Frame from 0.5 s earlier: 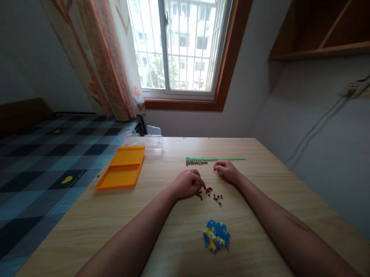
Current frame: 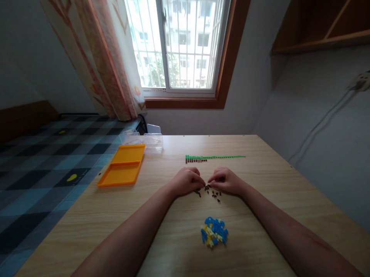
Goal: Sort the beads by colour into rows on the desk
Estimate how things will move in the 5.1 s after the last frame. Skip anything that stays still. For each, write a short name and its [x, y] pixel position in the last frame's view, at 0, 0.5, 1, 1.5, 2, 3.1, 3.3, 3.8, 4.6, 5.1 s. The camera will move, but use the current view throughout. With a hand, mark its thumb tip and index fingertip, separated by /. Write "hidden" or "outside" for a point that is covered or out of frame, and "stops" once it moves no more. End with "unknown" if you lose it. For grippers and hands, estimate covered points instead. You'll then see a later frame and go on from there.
small brown bead: [208, 185] [211, 182] [211, 182] [212, 183] [212, 183] [211, 179] [211, 179] [211, 180] [212, 175] [210, 176]
small brown bead: hidden hidden hidden hidden [208, 186] [208, 177] stops
left hand: [202, 185]/[206, 185] [204, 181]/[203, 183] [202, 181]/[199, 182] [201, 184]/[205, 185] [198, 185]/[209, 188] [198, 179]/[208, 175] [197, 179]/[207, 178] [195, 177]/[206, 178] [209, 186]/[213, 183] [206, 175]/[206, 182]
right hand: [210, 184]/[209, 185] [212, 182]/[211, 184] [212, 182]/[211, 184] [214, 178]/[212, 179] [215, 177]/[211, 179] [214, 179]/[212, 180] [213, 179]/[211, 180] [213, 181]/[211, 182] [215, 178]/[213, 177] [212, 178]/[212, 178]

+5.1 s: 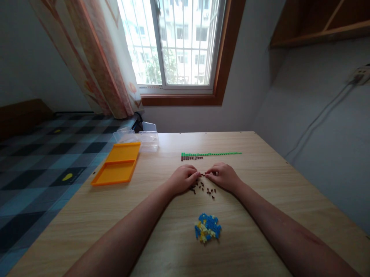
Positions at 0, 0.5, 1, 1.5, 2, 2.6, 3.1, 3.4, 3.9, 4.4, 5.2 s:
small brown bead: hidden [212, 190] [214, 190] [215, 187] [207, 173] [207, 175] [207, 175] [207, 175] [207, 175] [207, 174] [213, 173]
right hand: [207, 175]/[207, 176] [217, 189]/[213, 188] [217, 190]/[215, 191] [218, 187]/[215, 188] [209, 175]/[208, 175] [215, 164]/[220, 172] [222, 167]/[221, 171] [225, 172]/[222, 171] [221, 174]/[221, 175] [211, 174]/[208, 174] [215, 172]/[216, 175]

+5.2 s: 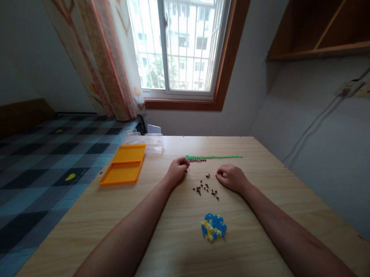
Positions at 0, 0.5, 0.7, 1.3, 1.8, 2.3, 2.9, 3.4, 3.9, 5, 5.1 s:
small brown bead: [207, 176] [207, 176] [207, 176] [207, 176] [207, 176] [207, 176] [207, 176] [207, 176] [207, 176] [208, 161] [208, 161]
small brown bead: [216, 175] [216, 174] [215, 173] [210, 162] [207, 161] [206, 160] [206, 160] [206, 160] [206, 160] hidden hidden
right hand: [218, 175]/[219, 177] [218, 174]/[219, 176] [216, 173]/[216, 175] [213, 164]/[209, 162] [209, 163]/[206, 163] [209, 162]/[205, 162] [209, 162]/[205, 162] [210, 162]/[206, 161] [210, 175]/[209, 176] [210, 162]/[207, 162] [210, 162]/[207, 162]

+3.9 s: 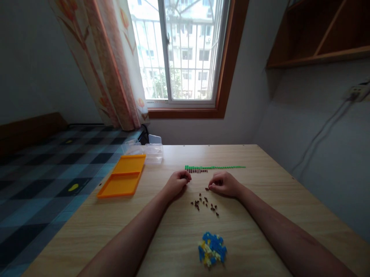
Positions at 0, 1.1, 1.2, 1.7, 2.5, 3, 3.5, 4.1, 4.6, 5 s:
small brown bead: [206, 189] [209, 172] [209, 172] [209, 171] [209, 171] [209, 171] [209, 171] hidden hidden hidden
right hand: [210, 187]/[210, 188] [212, 173]/[208, 172] [212, 173]/[208, 172] [211, 173]/[208, 172] [213, 174]/[209, 173] [210, 189]/[206, 191] [214, 184]/[209, 185] [213, 172]/[211, 172] stops

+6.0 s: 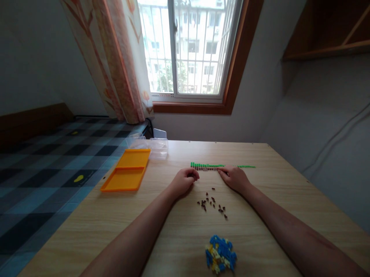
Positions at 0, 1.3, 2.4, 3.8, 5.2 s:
small brown bead: [213, 189] [217, 179] [220, 170] stops
left hand: [195, 180]/[198, 180] [195, 180]/[198, 180] [194, 181]/[197, 180] [203, 190]/[209, 193] [207, 193]/[211, 194]
right hand: [220, 171]/[216, 170] [220, 179]/[217, 180] [222, 171]/[217, 170] [217, 192]/[215, 196] [223, 187]/[215, 193]

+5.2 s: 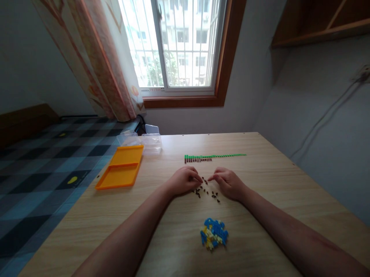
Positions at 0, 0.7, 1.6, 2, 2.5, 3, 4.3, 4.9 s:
small brown bead: hidden [213, 192] [211, 191] [211, 191] [212, 179] [210, 180] stops
left hand: [200, 183]/[204, 183] [200, 183]/[201, 184] [198, 181]/[199, 182] [198, 182]/[200, 182] [198, 184]/[201, 183] [198, 184]/[200, 182] [198, 179]/[200, 175] [203, 180]/[205, 180]
right hand: [214, 176]/[208, 182] [214, 181]/[214, 189] [213, 193]/[211, 193] [213, 191]/[212, 192] [213, 181]/[213, 182] [211, 182]/[210, 184] [219, 196]/[214, 199] [221, 194]/[215, 194]

